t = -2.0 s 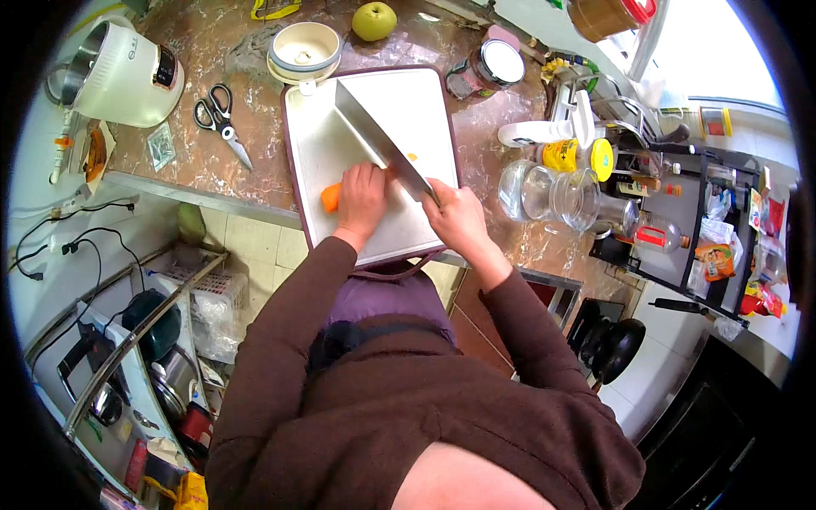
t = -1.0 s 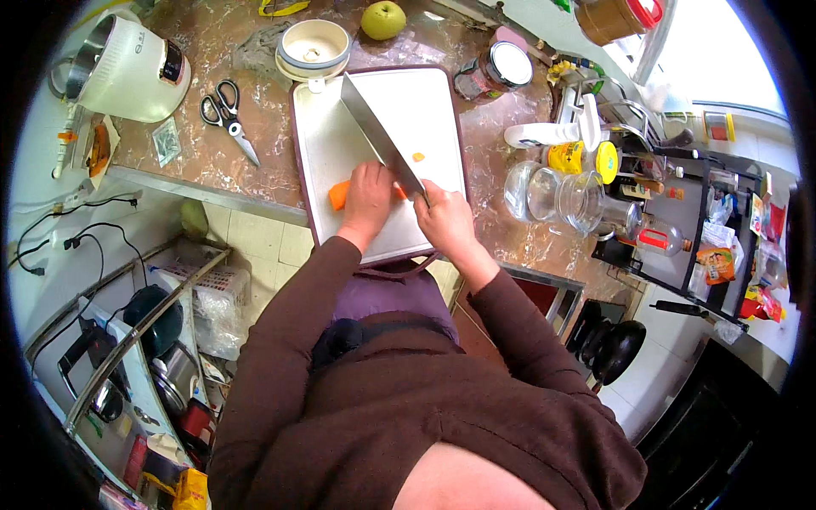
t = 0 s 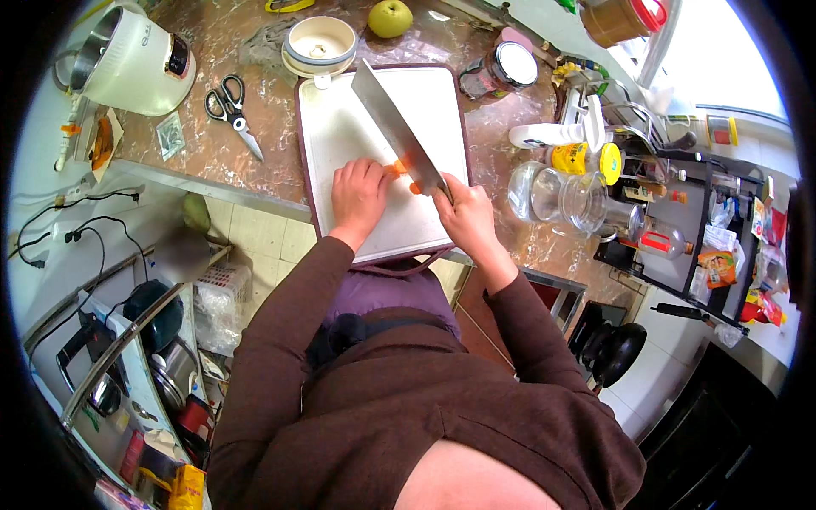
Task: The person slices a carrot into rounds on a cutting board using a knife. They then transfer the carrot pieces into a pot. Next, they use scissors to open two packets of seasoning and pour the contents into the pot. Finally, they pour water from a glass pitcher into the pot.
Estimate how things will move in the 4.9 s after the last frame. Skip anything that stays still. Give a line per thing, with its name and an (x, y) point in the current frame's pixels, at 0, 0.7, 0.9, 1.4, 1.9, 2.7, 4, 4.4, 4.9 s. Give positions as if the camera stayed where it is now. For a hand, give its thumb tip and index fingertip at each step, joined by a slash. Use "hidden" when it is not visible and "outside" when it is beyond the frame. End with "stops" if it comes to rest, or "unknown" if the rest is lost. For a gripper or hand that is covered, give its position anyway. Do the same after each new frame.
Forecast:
steel cleaver with wooden handle: (398, 133) (397, 155) (382, 145) (384, 146) (387, 139) (388, 117) (389, 141) stops
peeled carrot: (375, 177) (371, 179) (369, 179) (369, 180) (368, 181) (369, 179) (357, 168) stops
left hand: (387, 176)/(380, 175) (385, 177)/(381, 177) (384, 177)/(381, 176) (383, 179)/(380, 177) (381, 179)/(377, 177) (388, 183)/(383, 169) (345, 169)/(345, 162) (371, 160)/(363, 158) (371, 169)/(365, 171)
right hand: (435, 189)/(436, 176) (435, 213)/(434, 201) (418, 200)/(418, 190) (423, 202)/(426, 199) (424, 195)/(426, 186) (418, 174)/(421, 162) (421, 203)/(422, 194) (414, 205)/(415, 194) (415, 206)/(421, 202)

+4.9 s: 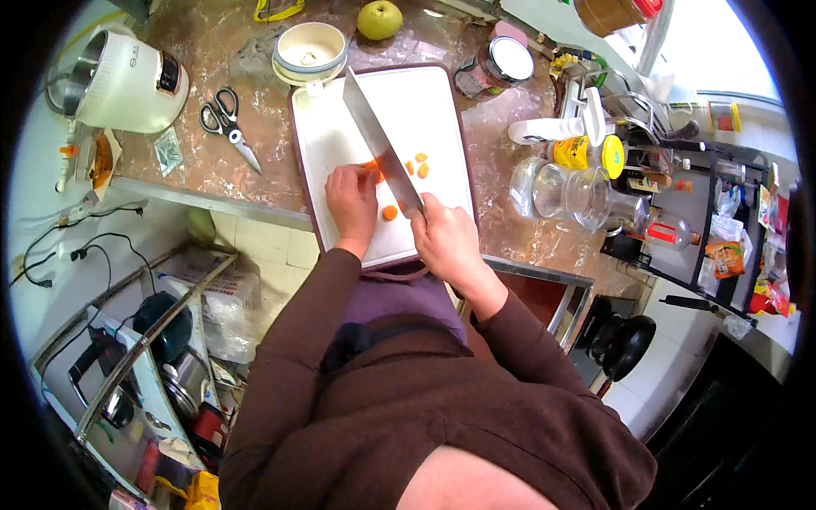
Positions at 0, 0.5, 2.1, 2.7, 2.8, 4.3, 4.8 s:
steel cleaver with wooden handle: (381, 147) (371, 131) (366, 125) (375, 140) (370, 136) (374, 150) (363, 134)
right hand: (415, 210)/(422, 205) (400, 191)/(408, 188) (392, 180)/(401, 177) (408, 196)/(414, 190) (403, 193)/(410, 189) (410, 212)/(418, 207) (388, 196)/(397, 193)

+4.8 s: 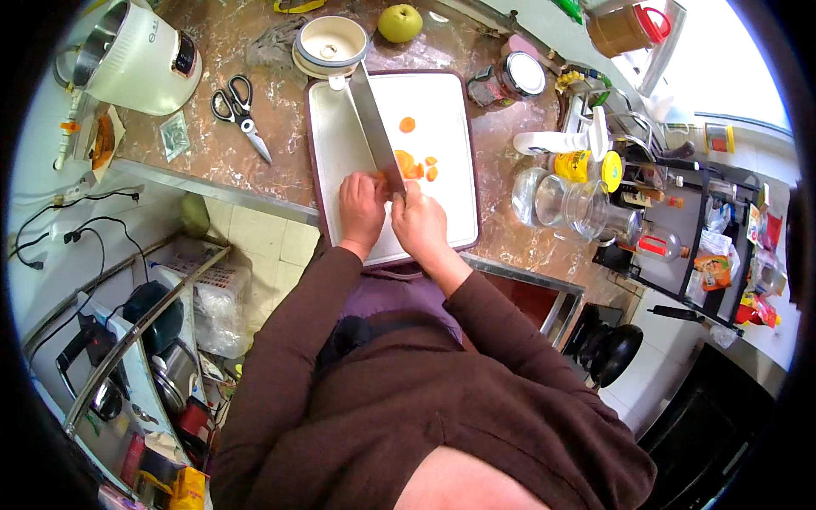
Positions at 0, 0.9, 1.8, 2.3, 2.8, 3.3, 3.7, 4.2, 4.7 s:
steel cleaver with wooden handle: (376, 134) (380, 142) (385, 152) (370, 141) (380, 138) (387, 140) (388, 133) (439, 131) (475, 164)
peeled carrot: (371, 184) (370, 185) (370, 186) (367, 187) (370, 185) (372, 183) (367, 177) (340, 129) (362, 105)
left hand: (382, 186)/(377, 185) (377, 185)/(374, 183) (374, 187)/(372, 186) (375, 187)/(370, 184) (375, 190)/(370, 183) (372, 194)/(370, 180) (363, 181)/(359, 170) (343, 131)/(332, 123) (364, 113)/(353, 99)
right hand: (397, 196)/(405, 193) (405, 201)/(414, 203) (411, 214)/(420, 211) (389, 203)/(399, 204) (401, 193)/(407, 188) (409, 191)/(408, 183) (409, 184)/(403, 178) (451, 197)/(447, 199) (480, 229)/(476, 225)

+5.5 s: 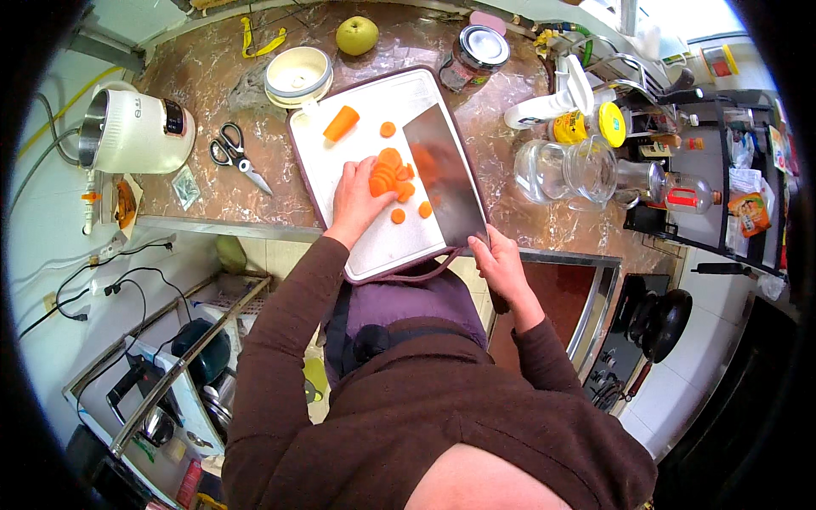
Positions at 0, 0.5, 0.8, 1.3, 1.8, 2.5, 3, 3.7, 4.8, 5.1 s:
steel cleaver with wooden handle: (446, 180) (436, 182) (429, 183) (417, 187) (401, 196) (391, 188) (381, 190) (355, 169) (433, 166) (411, 162)
pile of carrot slices: (390, 177) (388, 173) (386, 174) (374, 181) (371, 181) (371, 183) (391, 166) (391, 166) (398, 174) (396, 177)
left hand: (395, 196)/(374, 160) (385, 186)/(370, 172) (394, 179)/(375, 165) (381, 191)/(353, 168) (368, 197)/(356, 173) (370, 193)/(348, 178) (362, 186)/(354, 185) (361, 189)/(356, 187) (397, 169)/(386, 149) (385, 161)/(377, 159)
right hand: (472, 239)/(475, 238) (466, 244)/(472, 241) (461, 245)/(468, 241) (453, 247)/(462, 244) (432, 255)/(439, 248) (433, 249)/(437, 240) (426, 246)/(432, 242) (397, 225)/(401, 221) (462, 230)/(468, 221) (446, 219)/(452, 213)

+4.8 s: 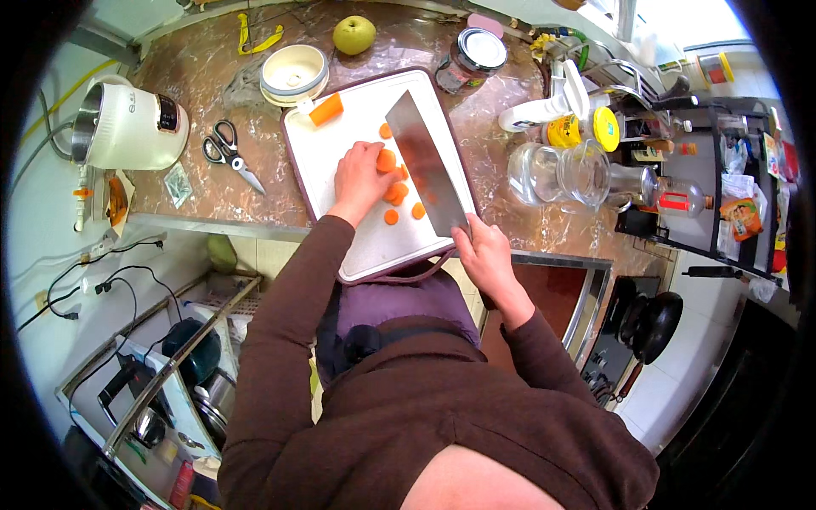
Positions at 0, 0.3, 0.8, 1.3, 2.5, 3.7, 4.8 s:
steel cleaver with wooden handle: (427, 167) (406, 163) (393, 154) (382, 130) (391, 172) (393, 174) (440, 153)
pile of carrot slices: (393, 175) (390, 178) (377, 185) stops
left hand: (391, 169)/(380, 149) (379, 161)/(371, 159) (376, 164)/(374, 162) (378, 163)/(374, 160) (386, 201)/(388, 198) (380, 210)/(379, 200) (395, 225)/(360, 180)
right hand: (456, 232)/(462, 223) (440, 220)/(446, 215) (427, 206)/(435, 208) (411, 184)/(420, 184) (431, 225)/(438, 223) (429, 228)/(436, 222) (460, 210)/(467, 205)

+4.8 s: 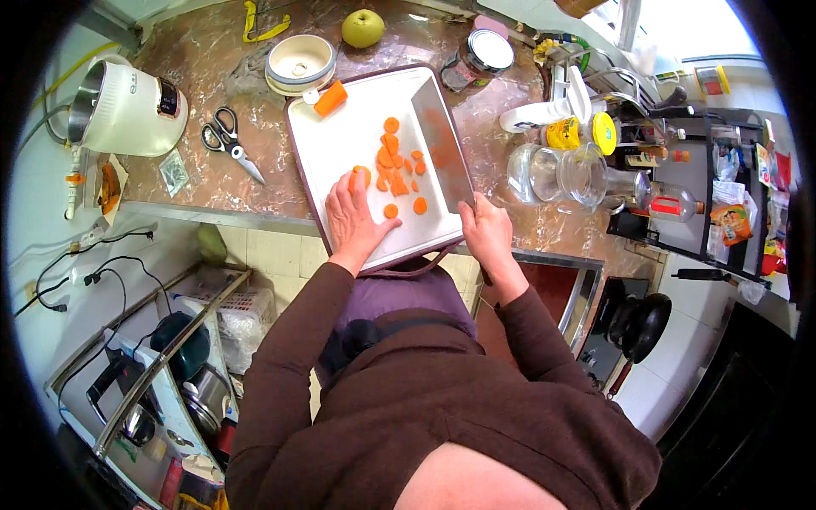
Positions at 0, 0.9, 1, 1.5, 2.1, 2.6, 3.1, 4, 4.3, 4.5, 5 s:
steel cleaver with wooden handle: (442, 149) (430, 169) (435, 171) (435, 180) (396, 181) (398, 186) (378, 180) (84, 120) (83, 120) (85, 125) (83, 127)
pile of carrot slices: (393, 170) (386, 174) (387, 171) (391, 173) (379, 165) (381, 160) (308, 176) hidden hidden hidden hidden
left hand: (394, 219)/(362, 173) (398, 207)/(360, 150) (396, 202)/(360, 142) (392, 195)/(373, 140) (398, 182)/(367, 139) (397, 157)/(372, 137) (359, 140)/(321, 119) unknown
right hand: (461, 206)/(468, 202) (457, 216)/(461, 222) (463, 214)/(467, 216) (468, 215)/(472, 215) (439, 206)/(435, 217) (444, 207)/(441, 224) (415, 202)/(419, 214) (95, 125)/(110, 130) (89, 122)/(107, 122) stops

